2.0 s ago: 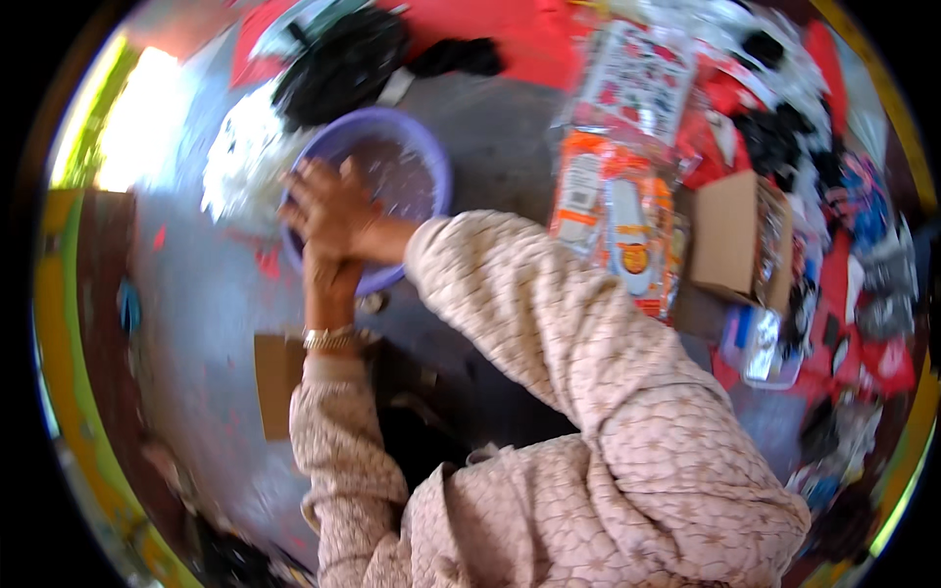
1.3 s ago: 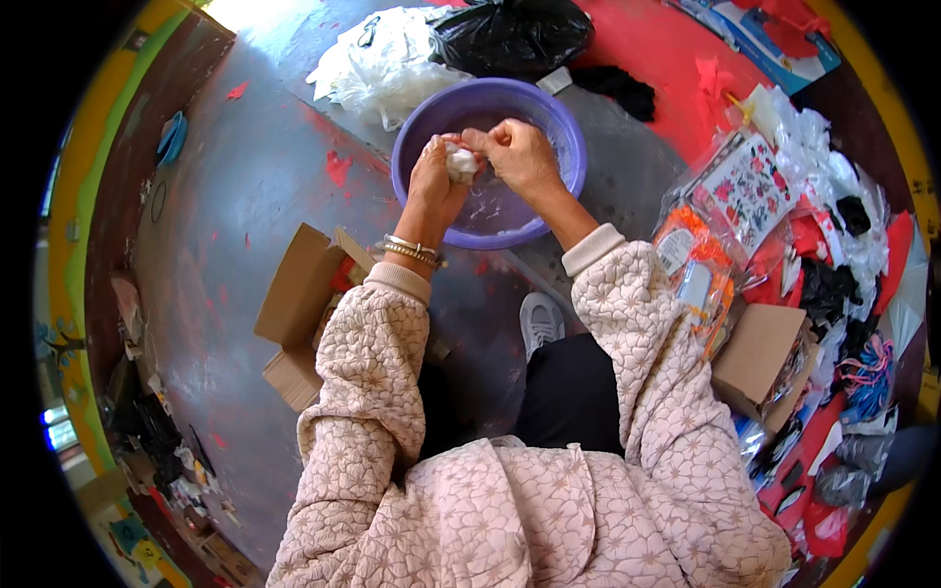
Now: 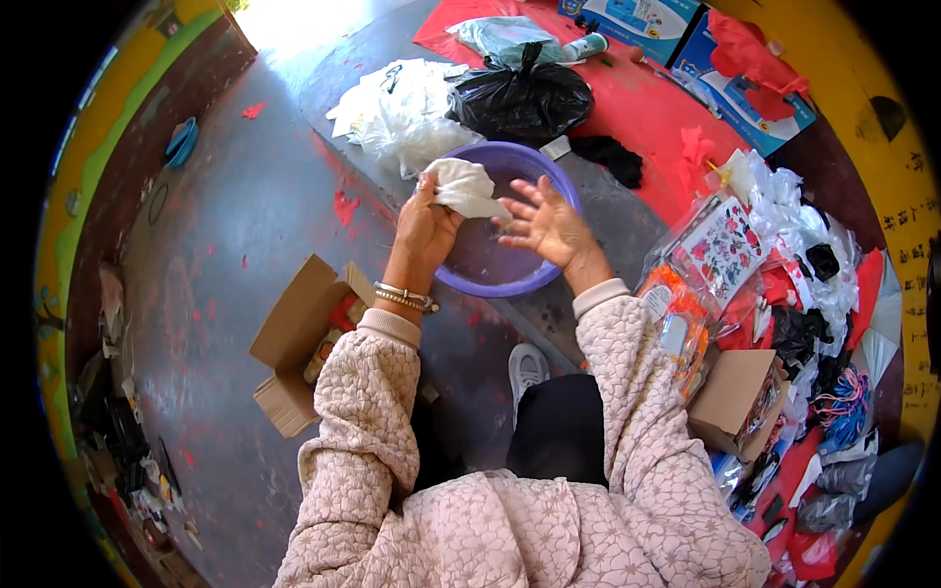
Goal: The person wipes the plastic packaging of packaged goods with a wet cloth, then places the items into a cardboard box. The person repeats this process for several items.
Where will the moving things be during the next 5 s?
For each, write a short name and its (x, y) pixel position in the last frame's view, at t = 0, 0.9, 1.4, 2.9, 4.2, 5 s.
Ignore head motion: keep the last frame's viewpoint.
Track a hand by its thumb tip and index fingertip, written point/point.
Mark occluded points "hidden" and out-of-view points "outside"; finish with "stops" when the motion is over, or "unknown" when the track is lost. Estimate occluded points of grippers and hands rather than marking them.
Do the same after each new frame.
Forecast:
white cloth: (465, 188) (557, 189) (503, 244) (501, 216) hidden hidden
left hand: (428, 169)/(451, 165) (435, 203)/(448, 203) (469, 229)/(478, 224) (475, 200)/(497, 204) (489, 232)/(484, 216) (487, 241)/(483, 245)
right hand: (536, 181)/(514, 191) (555, 152)/(552, 153) (499, 269)/(493, 263) (517, 189)/(500, 184) (494, 185)/(499, 200) (465, 199)/(474, 207)

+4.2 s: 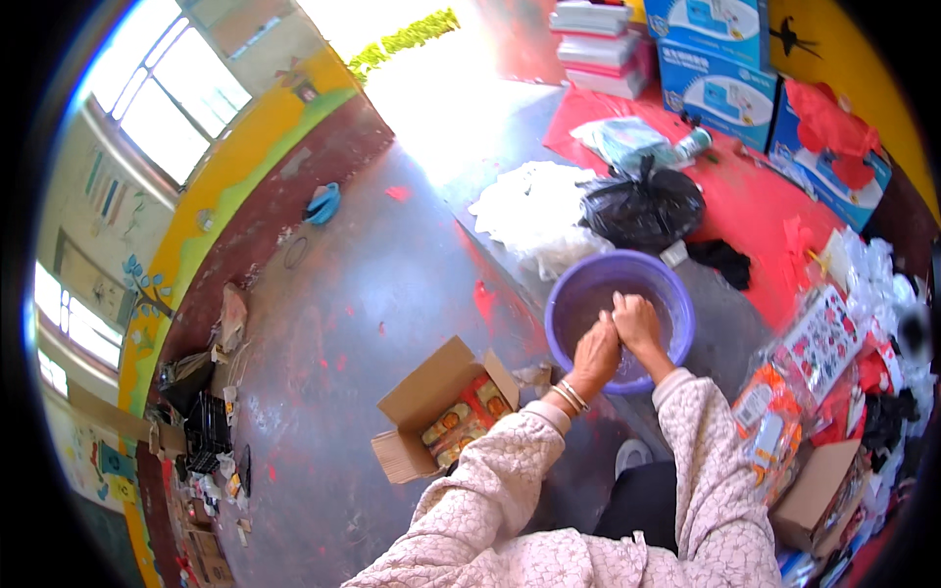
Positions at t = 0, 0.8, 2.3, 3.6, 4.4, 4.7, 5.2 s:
white cloth: hidden hidden hidden (581, 338) (595, 323) (601, 318) (570, 340)
left hand: (611, 337)/(607, 322) (608, 344)/(605, 348) (595, 335)/(598, 310) (584, 353)/(581, 351) (585, 327)/(596, 308) (594, 333)/(596, 320) (578, 355)/(578, 351)
right hand: (617, 294)/(621, 308) (592, 307)/(599, 314) (601, 349)/(604, 346) (594, 330)/(591, 316) (585, 345)/(585, 341) (619, 346)/(610, 321) (582, 333)/(584, 330)

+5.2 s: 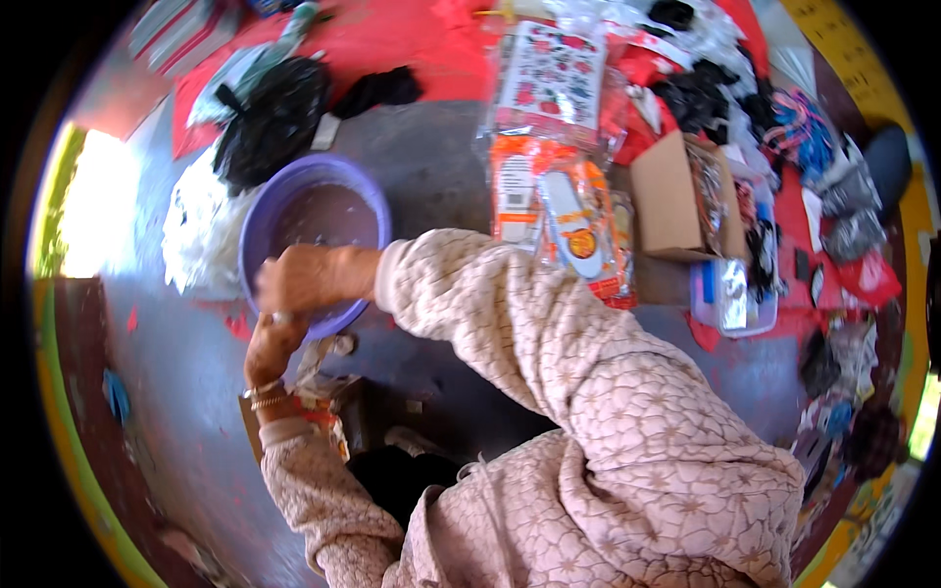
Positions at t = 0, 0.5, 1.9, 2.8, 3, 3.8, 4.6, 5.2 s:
white cloth: (279, 316) hidden (292, 266) (278, 259) (259, 280) (290, 415) (301, 377) (304, 412)
left hand: (301, 316)/(299, 313) (293, 288)/(275, 274) (288, 265)/(270, 250) (264, 274)/(289, 260) (247, 300)/(263, 275) (247, 447)/(261, 433) (261, 407)/(286, 404) (268, 434)/(290, 434)
right hand: (279, 301)/(279, 296) (300, 292)/(301, 283) (297, 286)/(304, 272) (273, 235)/(274, 228) (253, 259)/(252, 245) (292, 409)/(287, 407) (267, 345)/(271, 355) (279, 428)/(289, 445)

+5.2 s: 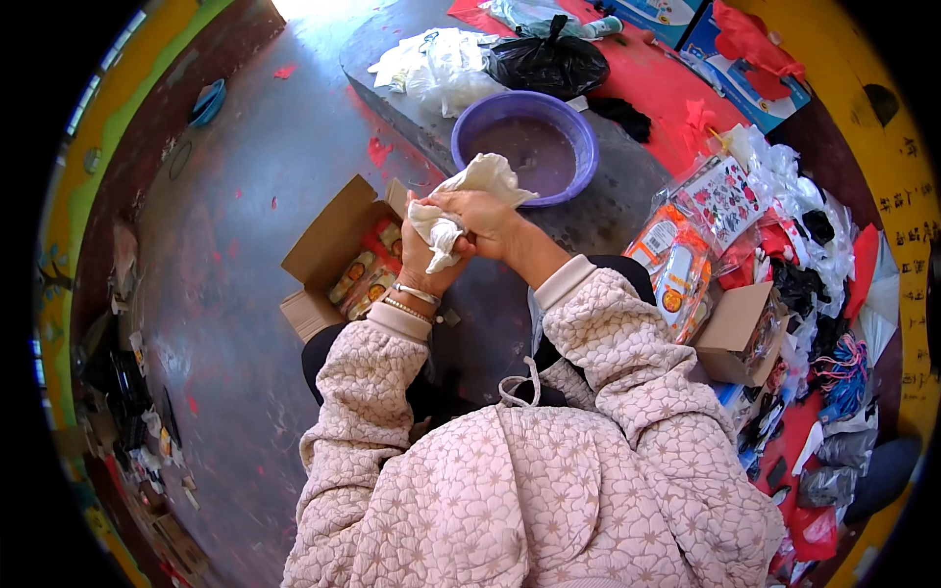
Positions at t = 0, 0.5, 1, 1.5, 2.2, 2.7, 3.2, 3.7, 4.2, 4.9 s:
white cloth: (463, 203) (421, 217) (406, 213) (437, 207) (421, 210) (460, 210) (460, 187) (464, 185) (469, 172) (420, 242)
left hand: (411, 190)/(443, 201) (393, 188)/(451, 173) (351, 187)/(410, 168) (374, 236)/(401, 179) (369, 173)/(429, 156) (422, 179)/(428, 162) (418, 189)/(421, 152) (393, 181)/(405, 172) (396, 191)/(403, 192) (409, 219)/(413, 201)
right hand: (430, 194)/(419, 211) (402, 223)/(425, 179) (423, 326)/(382, 278) (388, 232)/(407, 178) (452, 190)/(459, 204) (491, 160)/(481, 169) (503, 154)/(490, 144) (521, 142)/(509, 128) (513, 140)/(512, 122) (422, 184)/(427, 166)

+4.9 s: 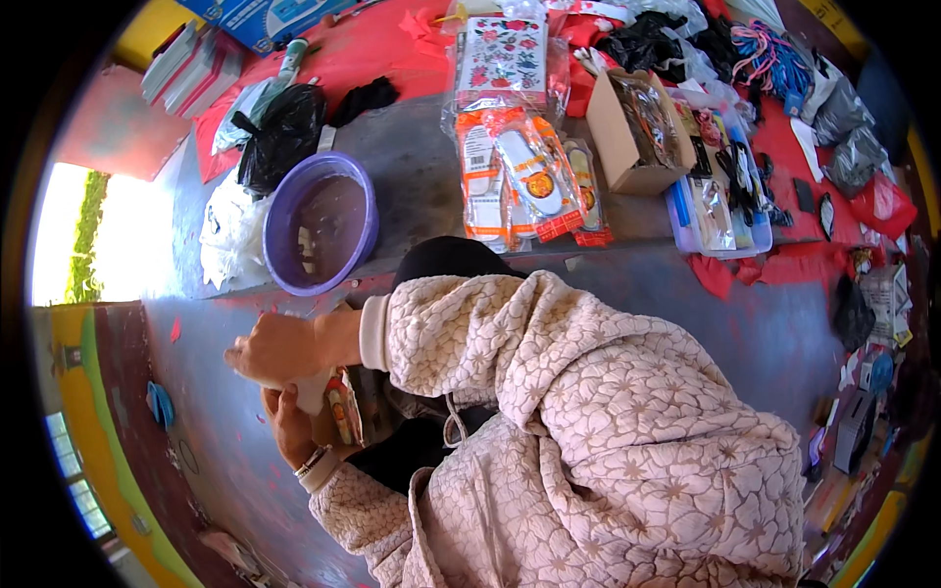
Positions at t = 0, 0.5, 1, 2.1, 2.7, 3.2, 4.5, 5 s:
white cloth: (306, 391) (298, 361) (345, 365) (255, 456) (611, 244) (572, 229) (589, 233) (592, 220)
clear packet of blue-edged insoles: (584, 188) (584, 188) (584, 188) (584, 188) (584, 188) (579, 165) (581, 165) (568, 142)
left hand: (288, 383)/(282, 366) (298, 393)/(291, 375) (330, 361)/(324, 347) (223, 457)/(219, 396) (261, 432)/(263, 406) (280, 416)/(280, 399) (284, 417)/(286, 403) (284, 422)/(287, 406)
right hand: (258, 370)/(248, 357) (251, 306)/(247, 287) (306, 383)/(306, 358) (272, 504)/(272, 479) (595, 215)/(588, 215) (553, 206)/(570, 196) (583, 205)/(589, 200) (584, 181)/(588, 171)

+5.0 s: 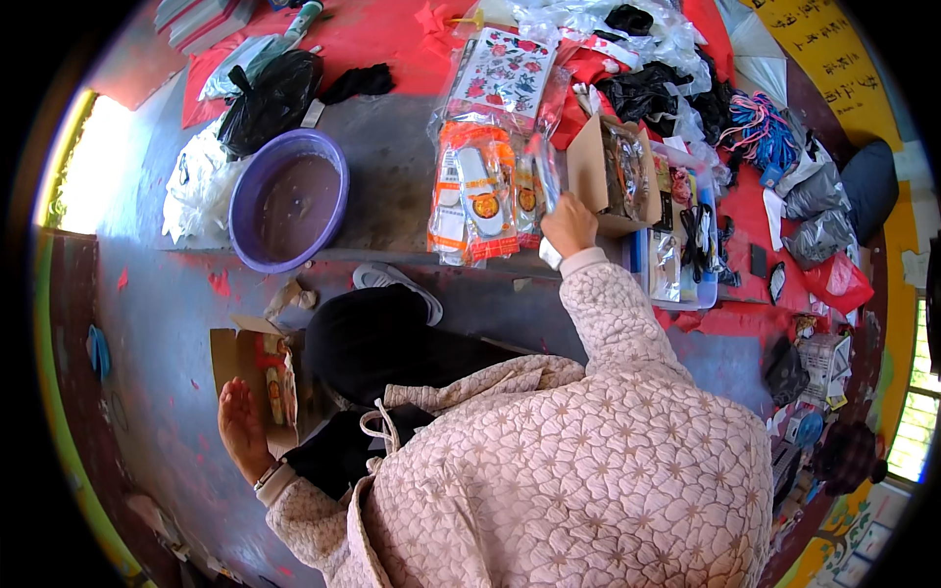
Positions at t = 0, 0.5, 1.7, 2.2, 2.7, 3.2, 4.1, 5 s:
white cloth: (550, 253) (513, 241) (375, 242) (229, 322) (215, 268) (246, 320) (248, 354) (206, 277)
clear packet of blue-edged insoles: (547, 176) (479, 183) (255, 232) (211, 400) (221, 417) (211, 431) (173, 401) (202, 402)
left hand: (225, 397)/(229, 382) (228, 391)/(232, 375) (235, 355)/(240, 303) (197, 378)/(199, 359) (210, 370)/(220, 346) (183, 391)/(206, 359) (188, 387)/(189, 367) (215, 378)/(220, 357)
right hand: (552, 215)/(557, 206) (492, 210)/(516, 195) (327, 224)/(326, 201) (191, 310)/(203, 311) (196, 265)/(200, 258) (211, 334)/(216, 331) (205, 355)/(214, 357) (182, 259)/(186, 252)

